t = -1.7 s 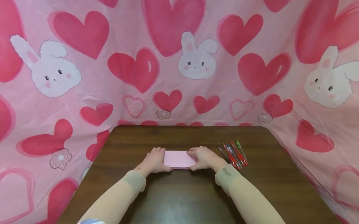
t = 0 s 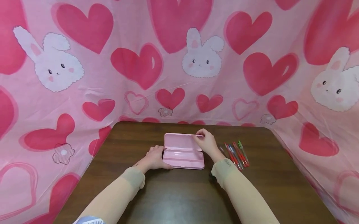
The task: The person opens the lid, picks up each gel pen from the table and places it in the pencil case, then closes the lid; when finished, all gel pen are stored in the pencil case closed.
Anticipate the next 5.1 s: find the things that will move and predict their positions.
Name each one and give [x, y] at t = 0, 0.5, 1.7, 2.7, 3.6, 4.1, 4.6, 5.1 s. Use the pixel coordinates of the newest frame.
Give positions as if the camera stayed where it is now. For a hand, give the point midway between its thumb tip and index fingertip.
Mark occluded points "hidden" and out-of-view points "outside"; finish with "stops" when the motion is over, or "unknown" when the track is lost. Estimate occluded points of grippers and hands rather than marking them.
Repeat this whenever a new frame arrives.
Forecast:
green-capped gel pen: [243, 152] [243, 152] [243, 152] [242, 148] [216, 141] [194, 143] [184, 149] [183, 153]
right hand: [195, 136] [194, 134] [241, 143] [245, 149] [214, 139] [192, 144] [181, 150] [179, 155]

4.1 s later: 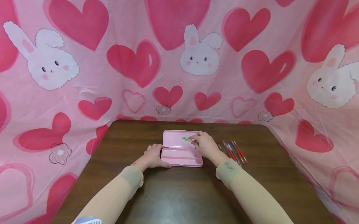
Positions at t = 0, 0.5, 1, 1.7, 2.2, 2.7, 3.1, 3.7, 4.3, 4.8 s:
green-capped gel pen: [192, 141] [182, 147] [181, 151] [182, 153] stops
right hand: [190, 142] [180, 148] [178, 153] [179, 154] [185, 150] [201, 143] [218, 141] [236, 146] [242, 153] [241, 154]

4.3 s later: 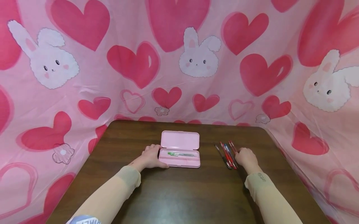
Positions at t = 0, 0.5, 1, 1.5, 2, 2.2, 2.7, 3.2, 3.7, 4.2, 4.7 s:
red gel pen: [236, 151] [236, 151] [234, 149] [224, 145] [211, 143] [205, 142] [193, 144] [183, 148] [181, 152] [181, 155] [182, 157]
right hand: [239, 154] [238, 155] [235, 152] [223, 146] [211, 144] [205, 143] [193, 147] [184, 151] [181, 155] stops

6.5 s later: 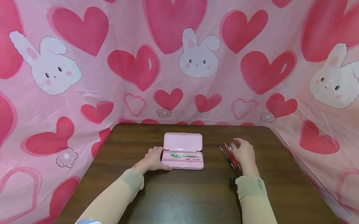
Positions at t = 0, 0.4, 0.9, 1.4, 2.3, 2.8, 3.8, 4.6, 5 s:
red gel pen: [239, 154] [239, 154] [239, 154] [240, 152] [221, 141] [201, 143] [185, 153] [185, 156] [186, 158]
right hand: [234, 142] [241, 149] [243, 157] [243, 157] [223, 145] [204, 148] [190, 158] stops

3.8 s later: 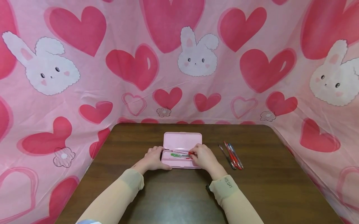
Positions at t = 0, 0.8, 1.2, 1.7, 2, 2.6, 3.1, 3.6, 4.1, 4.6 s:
right hand: [190, 157] [189, 160] [190, 158] [199, 151] [208, 145] [227, 142] [234, 145] [235, 148] [234, 151] [234, 152]

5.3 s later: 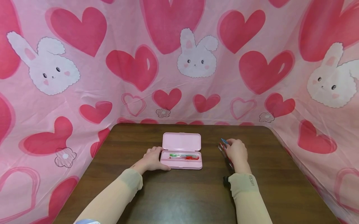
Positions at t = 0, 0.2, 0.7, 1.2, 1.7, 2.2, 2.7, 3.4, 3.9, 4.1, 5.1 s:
blue-capped gel pen: [228, 145] [223, 144] [214, 143] [199, 145] [187, 150] [183, 154] [181, 157] stops
right hand: [228, 145] [222, 144] [213, 142] [197, 145] [185, 151] [182, 156] [181, 159] [179, 159] [196, 146] [206, 143] [228, 144]

